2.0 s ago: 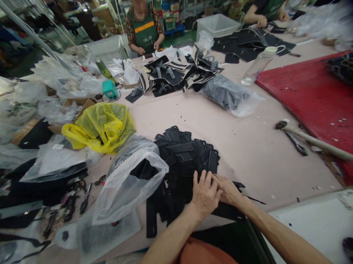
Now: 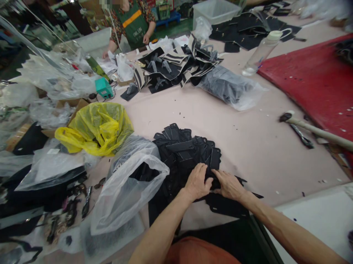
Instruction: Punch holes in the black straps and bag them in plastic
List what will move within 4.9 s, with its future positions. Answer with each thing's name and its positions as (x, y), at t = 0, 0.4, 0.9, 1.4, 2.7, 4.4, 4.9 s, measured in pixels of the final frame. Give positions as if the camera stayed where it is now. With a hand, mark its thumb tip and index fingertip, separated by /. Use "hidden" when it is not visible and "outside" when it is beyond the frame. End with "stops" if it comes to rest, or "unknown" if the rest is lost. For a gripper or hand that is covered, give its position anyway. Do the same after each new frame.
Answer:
translucent printed plastic bag: (130, 181) (130, 181) (130, 181) (130, 181) (130, 181) (118, 187) (102, 194)
bunch of black straps: (210, 185) (206, 182) (198, 193) (196, 203) (218, 206) hidden hidden
left hand: (211, 182)/(211, 169) (203, 193)/(198, 172) (186, 204)/(184, 182) (179, 210)/(181, 203) (158, 227)/(164, 220) (109, 207)/(99, 195) (84, 226)/(98, 215)
right hand: (217, 188)/(212, 172) (218, 185)/(215, 177) (217, 204)/(206, 190) (219, 213)/(207, 200) (231, 214)/(225, 206) unknown

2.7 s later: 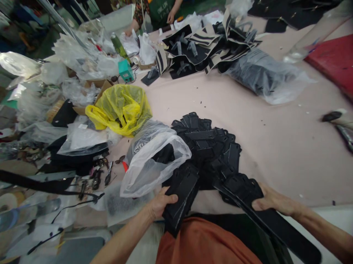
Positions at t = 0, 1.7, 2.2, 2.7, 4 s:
translucent printed plastic bag: (154, 158) (149, 158) (144, 157) (150, 162) (127, 150)
left hand: (178, 199)/(181, 196) (136, 176)/(128, 164) (121, 184)/(130, 178) (124, 175)/(130, 177) (77, 149)/(75, 149)

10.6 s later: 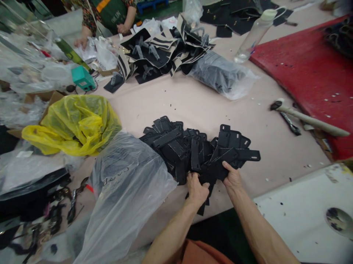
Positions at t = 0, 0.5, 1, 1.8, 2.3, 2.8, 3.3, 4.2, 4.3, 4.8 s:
bunch of black straps: (223, 160) (217, 164) (219, 165) (214, 180) (208, 177) (181, 199) (181, 203) (179, 200) (179, 199) (180, 197)
left hand: (207, 185)/(199, 177) (205, 187)/(201, 181) (204, 188)/(202, 181) (205, 180)/(202, 173) (206, 189)/(197, 175) (184, 223)/(184, 216) (183, 214)/(177, 196) (198, 209)/(198, 204) (190, 200)/(192, 199) (160, 197)/(165, 189)
right hand: (222, 163)/(225, 157) (219, 163)/(222, 157) (220, 161)/(223, 155) (216, 191)/(218, 184) (211, 192)/(213, 183) (199, 204)/(185, 191) (193, 209)/(185, 190) (197, 203)/(190, 191) (197, 204)/(190, 190) (196, 199)/(189, 189)

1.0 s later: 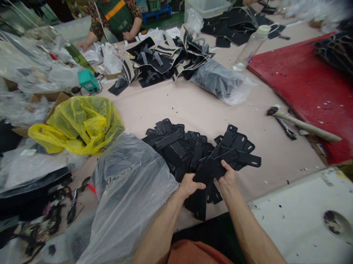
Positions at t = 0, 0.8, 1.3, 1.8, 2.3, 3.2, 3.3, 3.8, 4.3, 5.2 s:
bunch of black straps: (220, 166) (215, 180) (209, 177) (183, 199) (183, 202) (181, 199) (181, 199) (182, 197) (186, 199) (197, 200)
left hand: (205, 188)/(204, 181) (207, 179)/(204, 173) (207, 189)/(198, 175) (186, 223)/(185, 216) (185, 212)/(180, 194) (200, 208)/(199, 203) (192, 199)/(193, 198) (162, 197)/(167, 188) (179, 197)/(181, 195) (181, 201)/(181, 196)
right hand: (220, 162)/(224, 157) (217, 191)/(219, 185) (213, 191)/(214, 184) (200, 204)/(186, 191) (194, 208)/(186, 190) (198, 203)/(192, 191) (198, 204)/(191, 190) (198, 199)/(190, 189) (201, 202)/(193, 192) (207, 215)/(212, 217)

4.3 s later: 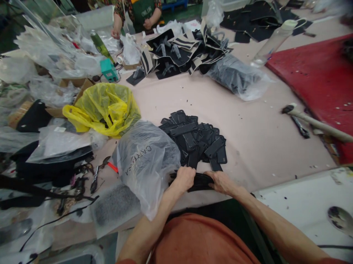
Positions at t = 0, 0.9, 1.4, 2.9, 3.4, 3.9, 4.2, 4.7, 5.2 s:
bunch of black straps: (199, 180) (208, 184) (209, 184) (207, 191) (202, 183) (202, 184) (206, 189) (206, 186) (200, 190)
left hand: (193, 178)/(194, 177) (194, 181)/(194, 178) (205, 177)/(198, 174) (199, 193)/(202, 189) (232, 189)/(224, 173) (234, 186)/(226, 175) (220, 180)/(212, 166) (226, 153)/(223, 152) (189, 174)/(191, 171)
right hand: (212, 185)/(205, 176) (216, 198)/(220, 200) (213, 197)/(216, 200) (204, 188)/(208, 195) unknown

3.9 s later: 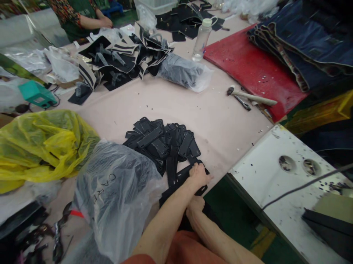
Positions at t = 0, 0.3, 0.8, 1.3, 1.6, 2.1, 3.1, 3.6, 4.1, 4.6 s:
bunch of black straps: (185, 187) (189, 190) (187, 190) (184, 196) (184, 194) (185, 194) (184, 200) (185, 195) (182, 186) (179, 173)
left hand: (211, 177)/(202, 168) (198, 176)/(188, 165) (193, 150)/(192, 148) (169, 184)/(170, 179) (176, 183)/(170, 178) (180, 206)/(183, 192) unknown
right hand: (190, 187)/(188, 192) (186, 193)/(190, 194) (185, 192)/(191, 194) (181, 190)/(186, 191) (180, 188)/(186, 188) stops

